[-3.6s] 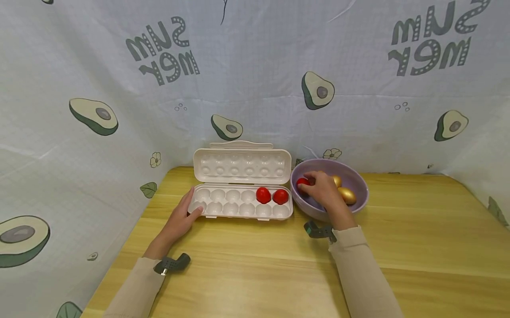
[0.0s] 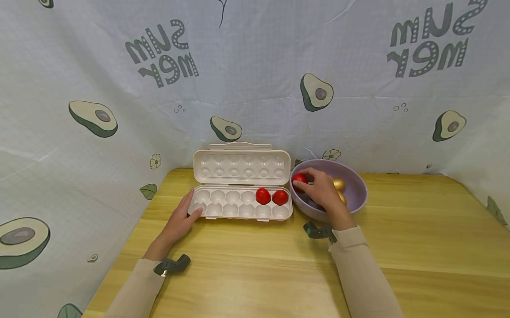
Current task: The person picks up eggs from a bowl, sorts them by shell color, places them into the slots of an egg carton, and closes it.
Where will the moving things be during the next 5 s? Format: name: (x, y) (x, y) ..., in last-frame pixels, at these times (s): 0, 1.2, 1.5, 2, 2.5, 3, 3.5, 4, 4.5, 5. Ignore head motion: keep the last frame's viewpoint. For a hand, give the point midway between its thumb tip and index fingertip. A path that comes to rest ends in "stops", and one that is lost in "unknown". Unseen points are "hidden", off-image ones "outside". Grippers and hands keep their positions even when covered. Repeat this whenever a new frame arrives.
red egg: (300, 181) (297, 176) (293, 175) (285, 176) (281, 177) (272, 178) (268, 176) (263, 177) (259, 178) (256, 181)
right hand: (307, 179) (305, 173) (302, 172) (292, 173) (288, 174) (279, 175) (275, 173) (272, 174) (266, 176) (263, 179)

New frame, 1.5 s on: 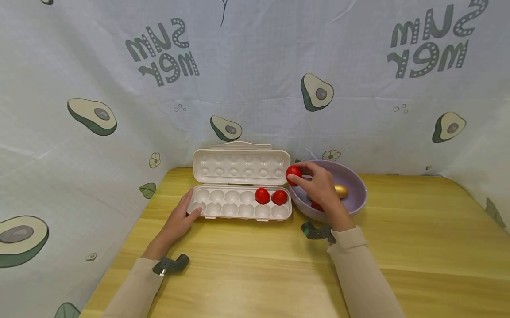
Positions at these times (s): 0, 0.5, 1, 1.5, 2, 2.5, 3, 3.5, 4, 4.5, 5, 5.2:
red egg: (293, 175) (285, 176) (281, 177) (272, 178) (268, 176) (263, 176) (259, 178) (256, 181) (253, 184) (250, 186) stops
right hand: (302, 172) (292, 173) (288, 174) (279, 175) (275, 173) (272, 174) (266, 175) (263, 178) (260, 182) (258, 185) stops

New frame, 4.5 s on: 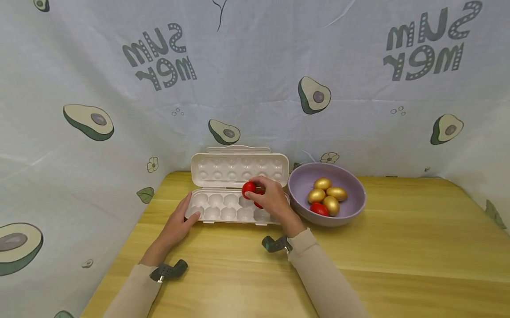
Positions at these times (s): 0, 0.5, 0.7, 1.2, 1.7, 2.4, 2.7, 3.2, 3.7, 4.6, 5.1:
red egg: (249, 190) (248, 191) (248, 193) (247, 196) (246, 199) stops
right hand: (256, 189) (256, 190) (255, 192) (254, 196) (254, 197) (254, 196) (255, 194) (264, 186) (275, 185) (302, 185) (316, 183)

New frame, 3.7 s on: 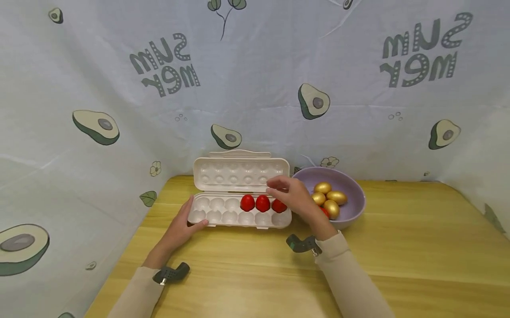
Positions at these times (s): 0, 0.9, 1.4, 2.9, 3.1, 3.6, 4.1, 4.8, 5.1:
red egg: (324, 213) (324, 213) (324, 213) (324, 213) (324, 213) (318, 213) (315, 212) stops
right hand: (276, 188) (302, 188) (315, 187) (331, 207) (331, 208) (329, 209) (326, 212) stops

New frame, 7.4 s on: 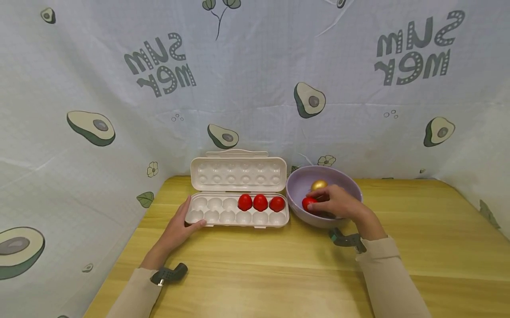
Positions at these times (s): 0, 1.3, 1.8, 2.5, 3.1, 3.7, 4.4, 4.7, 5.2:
red egg: (310, 204) (311, 193) (309, 187) (302, 184) (295, 183) (281, 183) (265, 184) (257, 185) (250, 187)
right hand: (318, 205) (319, 191) (318, 184) (311, 180) (305, 179) (289, 179) (274, 179) (266, 180) (257, 184)

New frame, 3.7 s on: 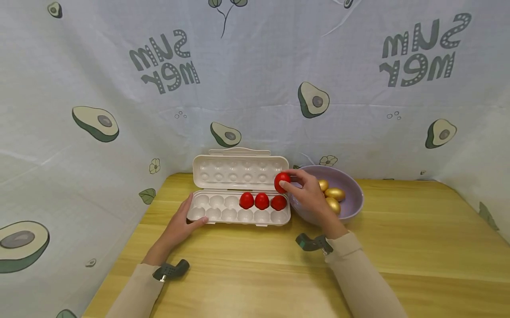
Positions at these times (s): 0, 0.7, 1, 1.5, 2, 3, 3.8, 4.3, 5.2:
red egg: (283, 182) (268, 183) (260, 184) (252, 186) (246, 188) (235, 191) (234, 196) stops
right hand: (292, 178) (277, 178) (269, 179) (259, 182) (254, 184) (242, 189) (240, 195) stops

